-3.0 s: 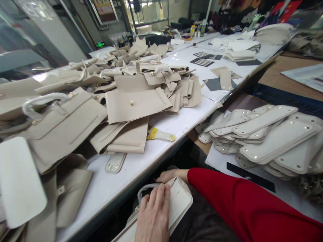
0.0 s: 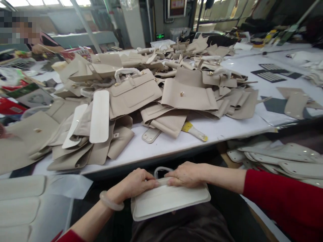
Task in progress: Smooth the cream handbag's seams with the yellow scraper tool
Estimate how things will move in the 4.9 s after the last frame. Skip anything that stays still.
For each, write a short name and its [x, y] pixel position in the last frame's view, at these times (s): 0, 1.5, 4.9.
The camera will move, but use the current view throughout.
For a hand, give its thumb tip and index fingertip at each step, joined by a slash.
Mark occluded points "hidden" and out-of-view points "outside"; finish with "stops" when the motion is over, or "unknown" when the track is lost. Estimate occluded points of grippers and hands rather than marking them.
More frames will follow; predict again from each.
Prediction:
cream handbag: [171, 198] [168, 194] [166, 189]
left hand: [158, 182]/[151, 192] [193, 199]/[189, 205] [143, 167]/[151, 159]

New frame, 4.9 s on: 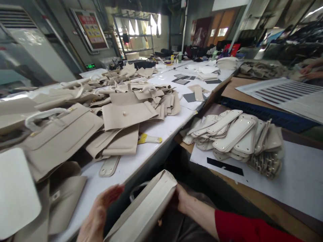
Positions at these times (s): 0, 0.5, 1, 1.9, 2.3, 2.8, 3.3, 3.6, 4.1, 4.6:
cream handbag: [144, 210] [152, 192] [158, 177] [153, 193] [153, 191] [153, 190] [152, 191] [148, 197] [155, 197] [157, 192]
yellow scraper tool: [149, 139] [149, 139] [149, 139] [193, 187] [184, 195] [184, 198] [179, 200] [170, 204] [183, 178] [161, 166]
left hand: [92, 207]/[110, 191] [176, 154]/[182, 178] [170, 157]/[180, 181] [169, 185]/[181, 176] [171, 181]/[180, 171] [170, 179]/[179, 169] [171, 180]/[180, 164] [176, 172]/[177, 159] [160, 173]/[165, 171] [160, 173]/[165, 175]

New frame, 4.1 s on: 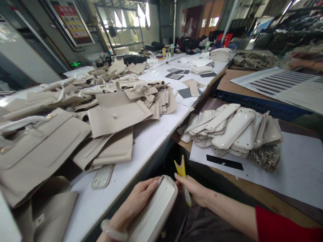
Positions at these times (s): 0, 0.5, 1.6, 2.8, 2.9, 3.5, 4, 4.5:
cream handbag: [155, 212] [157, 203] [160, 204] [161, 200] [161, 200] [158, 209] [150, 222] [152, 216]
yellow scraper tool: [184, 182] [160, 170] [186, 164] [169, 169] [169, 169] [175, 175] [186, 194] [178, 173]
left hand: [159, 182]/[164, 178] [159, 182]/[165, 182] [164, 179]/[168, 184] [162, 178]/[161, 167] [162, 179]/[161, 168] [163, 181]/[165, 173] [161, 177]/[165, 182] [163, 176]/[168, 177]
right hand: [175, 173]/[174, 185] [156, 179]/[159, 184] [178, 164]/[191, 175] [156, 171]/[163, 166] [156, 172]/[163, 167] [160, 175]/[168, 173] [173, 179]/[186, 191] [173, 164]/[180, 174]

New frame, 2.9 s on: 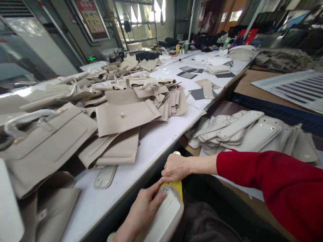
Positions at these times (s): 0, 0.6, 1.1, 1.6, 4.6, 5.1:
cream handbag: [164, 217] [160, 228] outside [153, 236] hidden hidden
yellow scraper tool: [175, 180] [181, 189] [193, 216] [185, 189] outside outside
left hand: [166, 192]/[165, 178] [167, 196]/[170, 185] [166, 191]/[169, 195] [169, 191]/[173, 190] unknown
right hand: [160, 182]/[168, 176] [164, 187]/[173, 184] [179, 195]/[193, 211] [180, 178]/[187, 190] outside outside

